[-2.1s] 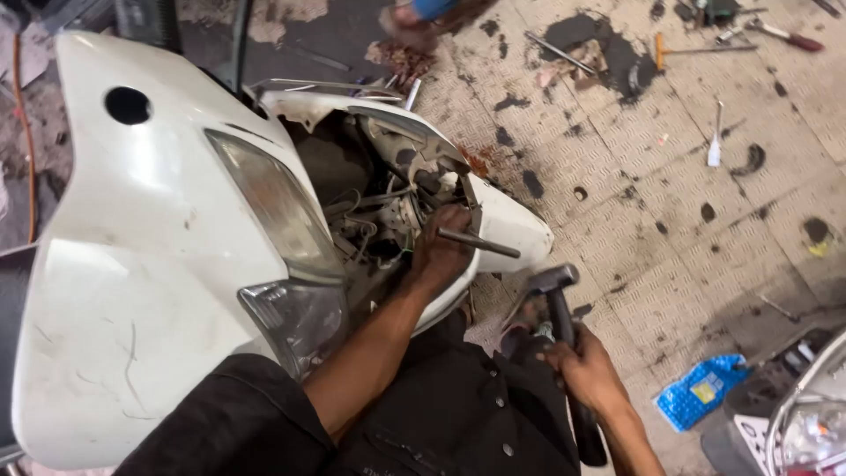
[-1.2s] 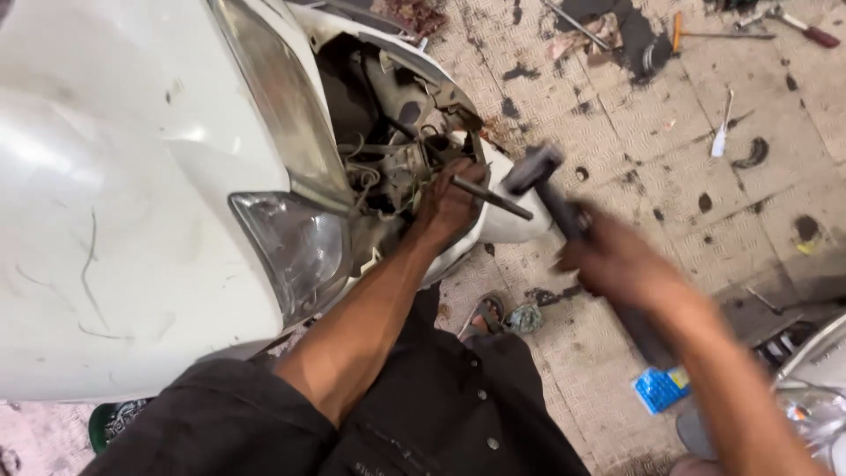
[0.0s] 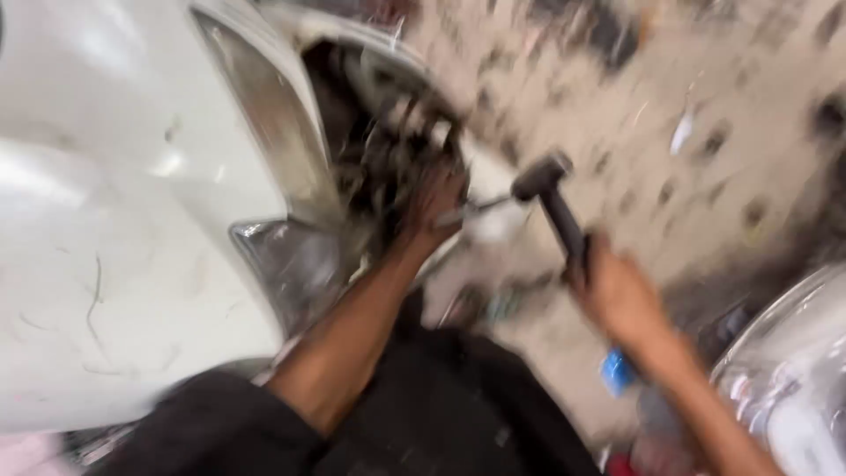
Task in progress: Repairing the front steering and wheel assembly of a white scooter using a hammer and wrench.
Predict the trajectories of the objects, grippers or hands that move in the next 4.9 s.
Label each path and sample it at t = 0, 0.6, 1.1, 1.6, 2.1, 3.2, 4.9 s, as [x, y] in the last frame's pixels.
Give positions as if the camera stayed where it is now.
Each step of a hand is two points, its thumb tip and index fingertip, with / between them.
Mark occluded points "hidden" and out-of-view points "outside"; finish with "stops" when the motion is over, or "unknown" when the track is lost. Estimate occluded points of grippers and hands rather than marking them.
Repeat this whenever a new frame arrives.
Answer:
black-handled sledge hammer: [568, 231] [573, 249] [560, 329] [544, 334] [555, 310] [591, 296] [764, 77]
metal T-handle socket wrench: [473, 209] [489, 204] [464, 212] [459, 215] [466, 221] [475, 235] [495, 209]
left hand: [468, 224]/[472, 197] [470, 197]/[470, 176] [453, 198]/[457, 199] [455, 204]/[453, 198] [456, 214]/[456, 206] [452, 226]/[462, 199] [492, 206]/[486, 202]
right hand: [571, 264]/[584, 256] [577, 304]/[582, 294] [557, 360]/[559, 359] [534, 363]/[538, 364] [544, 343]/[549, 336] [572, 332]/[577, 322] [689, 176]/[669, 178]

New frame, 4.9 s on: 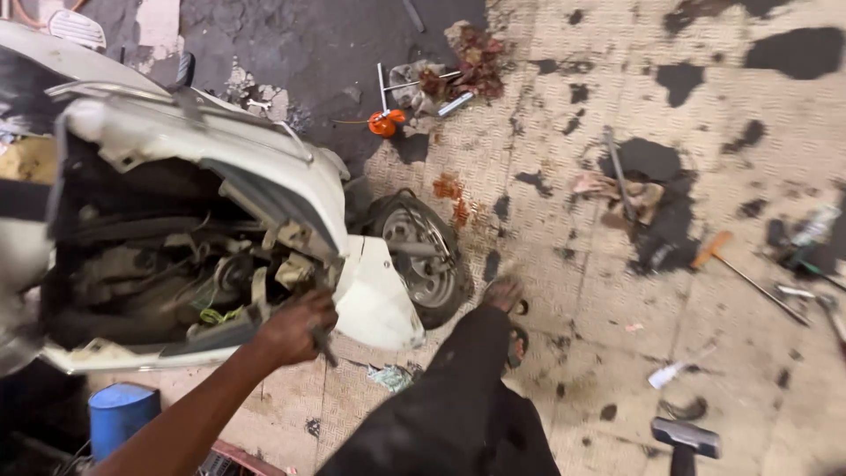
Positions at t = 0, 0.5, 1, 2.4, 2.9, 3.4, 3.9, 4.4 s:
black-handled sledge hammer: [683, 450] [604, 245] [567, 201] [582, 216] hidden hidden hidden [409, 438]
metal T-handle socket wrench: [321, 341] hidden hidden hidden [270, 332] [277, 167] [289, 319] [283, 273]
left hand: [321, 336]/[322, 328] [469, 261]/[462, 254] [529, 215]/[521, 214] [523, 195]/[514, 187] [287, 317]/[279, 294] [250, 113]/[266, 163] [285, 308]/[270, 313] [267, 269]/[264, 266]
right hand: [505, 474]/[502, 449] [610, 248]/[614, 251] [569, 222]/[578, 225] [588, 244]/[596, 246] unknown

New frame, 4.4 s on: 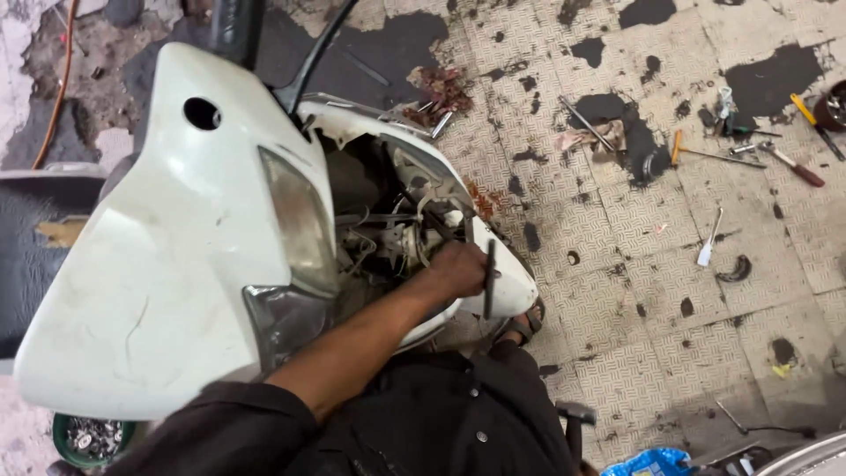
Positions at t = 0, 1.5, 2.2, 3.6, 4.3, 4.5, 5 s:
black-handled sledge hammer: [574, 426] [550, 448] [555, 448] [528, 287] [521, 288] [519, 288] [523, 322]
metal T-handle socket wrench: [488, 275] [468, 278] [476, 288] [482, 282] [482, 277] stops
left hand: [474, 278]/[469, 279] [472, 289]/[466, 279] [466, 286]/[461, 284] [462, 269]/[474, 257] [461, 261]/[464, 250] stops
right hand: [577, 442]/[577, 442] [542, 465]/[533, 470] [532, 467]/[538, 469] [489, 287]/[502, 290] [484, 286]/[494, 290] [486, 286]/[498, 290] [485, 330]/[498, 331]

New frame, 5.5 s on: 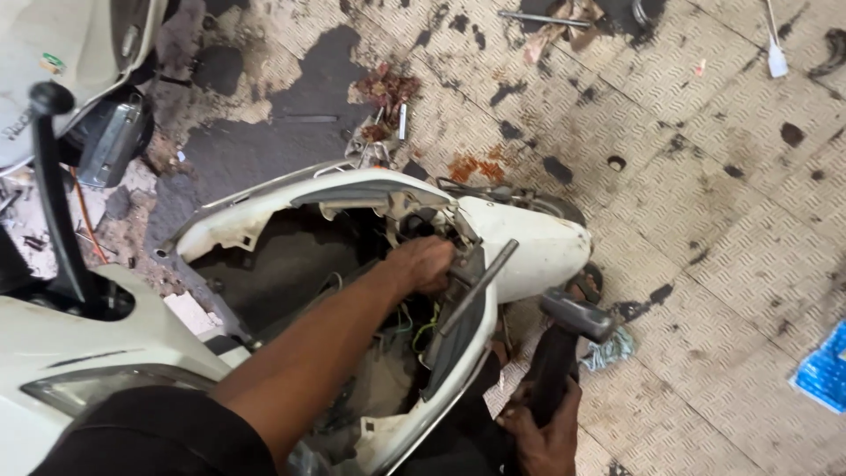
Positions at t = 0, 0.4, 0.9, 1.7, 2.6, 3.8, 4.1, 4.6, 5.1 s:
black-handled sledge hammer: [556, 362] [524, 345] [518, 363] [555, 364] [558, 363] [557, 362] [557, 361] [551, 362] [545, 359]
metal T-handle socket wrench: [469, 287] [464, 281] [428, 276] [471, 286] [470, 274] [454, 281] [456, 289] stops
left hand: [438, 278]/[437, 271] [442, 276]/[438, 265] [420, 279]/[426, 263] [435, 281]/[441, 278] [445, 274]/[435, 267] [423, 268]/[427, 281] [416, 275]/[419, 277] [417, 277]/[421, 289] [431, 275]/[423, 285]
right hand: [521, 409]/[551, 373] [507, 382]/[520, 353] [517, 396]/[530, 375] [538, 407]/[547, 389] [542, 417]/[547, 398] [539, 413]/[549, 397] [542, 414]/[551, 395] [539, 415]/[544, 406] [526, 408]/[535, 389]

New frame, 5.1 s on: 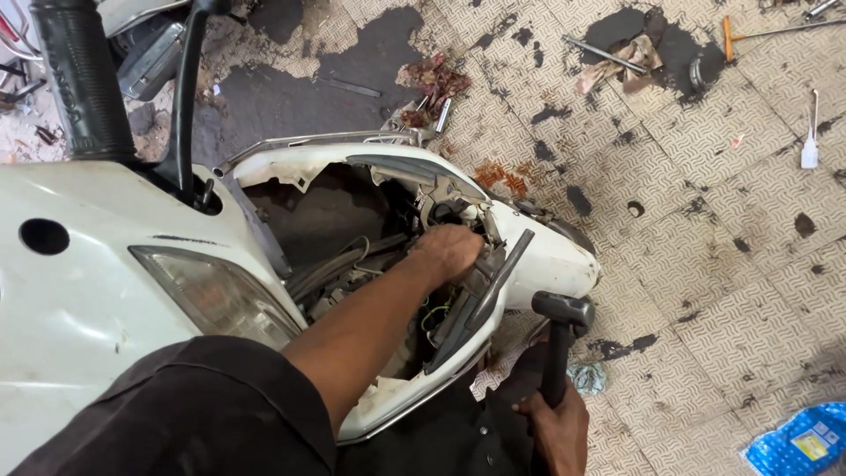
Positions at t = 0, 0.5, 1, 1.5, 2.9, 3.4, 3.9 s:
black-handled sledge hammer: [556, 357] [555, 371] [527, 339] [539, 338] [541, 350] [534, 342] [532, 331]
metal T-handle socket wrench: [490, 275] [490, 274] [488, 261] [492, 271] [485, 269] [486, 271] [475, 267]
left hand: [467, 254]/[456, 262] [471, 256]/[459, 258] [466, 243]/[457, 250] [468, 246]/[469, 249] [465, 242]/[460, 252] stops
right hand: [530, 397]/[539, 383] [528, 396]/[535, 383] [506, 373]/[514, 360] [519, 374]/[527, 359] [523, 381]/[535, 363] [513, 361]/[524, 344] [518, 344]/[528, 338]

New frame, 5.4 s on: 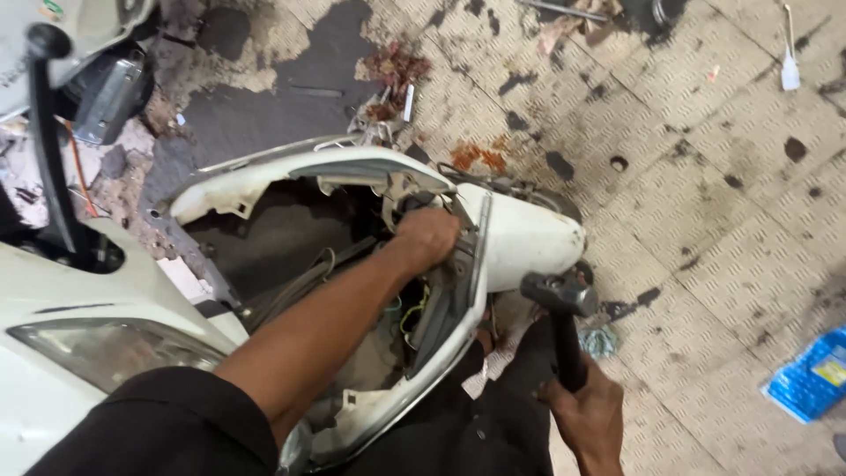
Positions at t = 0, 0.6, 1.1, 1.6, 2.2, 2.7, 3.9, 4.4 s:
black-handled sledge hammer: [566, 338] [597, 349] [600, 347] [646, 296] [603, 243] [533, 248] hidden hidden
metal T-handle socket wrench: [469, 247] [474, 257] [472, 253] [443, 265] [260, 426] [302, 403] [415, 301] [405, 283]
left hand: [444, 232]/[444, 235] [448, 242]/[441, 246] [447, 237]/[443, 240] [403, 266]/[408, 267] [262, 435]/[266, 406] [314, 428]/[331, 394] [446, 310]/[463, 294] [409, 282]/[433, 261]
right hand: [547, 382]/[563, 363] [555, 391]/[567, 386] [559, 392]/[570, 387] [609, 359]/[625, 358] [637, 317]/[641, 292] [588, 295]/[579, 272] unknown

